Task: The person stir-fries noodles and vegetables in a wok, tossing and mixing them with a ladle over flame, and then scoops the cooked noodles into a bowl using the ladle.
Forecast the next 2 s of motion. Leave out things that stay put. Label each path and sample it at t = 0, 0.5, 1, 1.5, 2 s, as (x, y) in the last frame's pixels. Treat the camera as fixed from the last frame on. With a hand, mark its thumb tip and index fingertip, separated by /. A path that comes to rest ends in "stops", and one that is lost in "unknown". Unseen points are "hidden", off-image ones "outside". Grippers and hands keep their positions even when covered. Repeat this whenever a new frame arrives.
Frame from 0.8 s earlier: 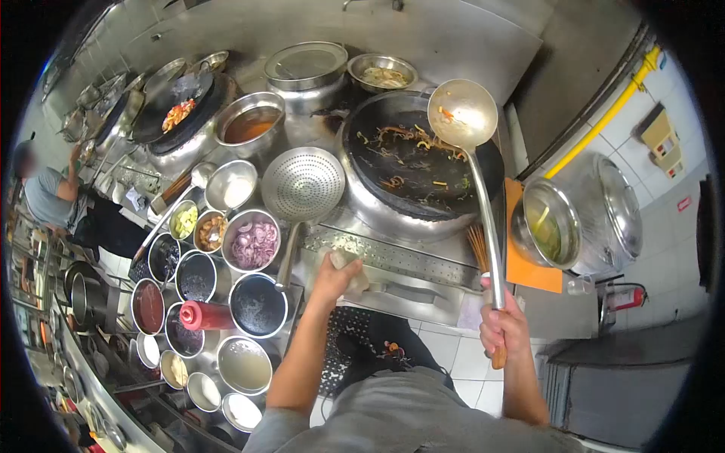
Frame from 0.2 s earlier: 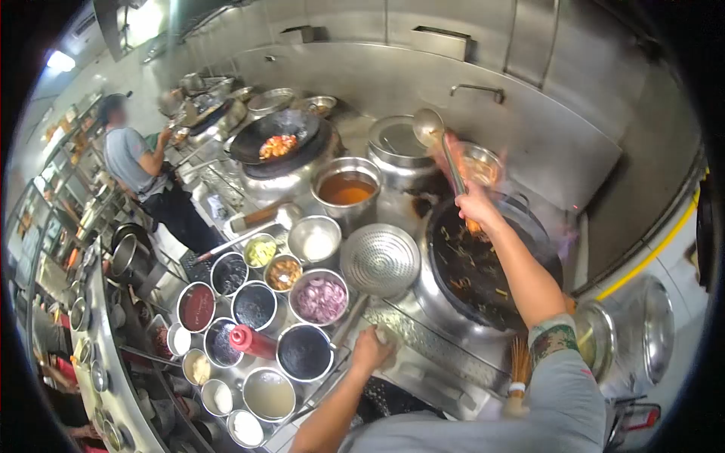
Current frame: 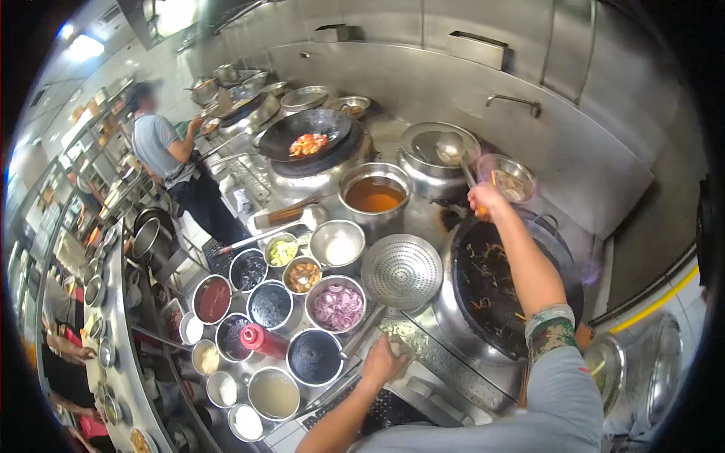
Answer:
long-handled metal ladle: (467, 172) (498, 221) (529, 284) (544, 316) (551, 251)
left hand: (408, 355)/(386, 333) (278, 449)/(277, 444) outside outside unknown
right hand: (469, 197)/(469, 198) (544, 199)/(542, 179) (537, 313)/(545, 288) (552, 334)/(558, 316) (570, 300)/(574, 311)

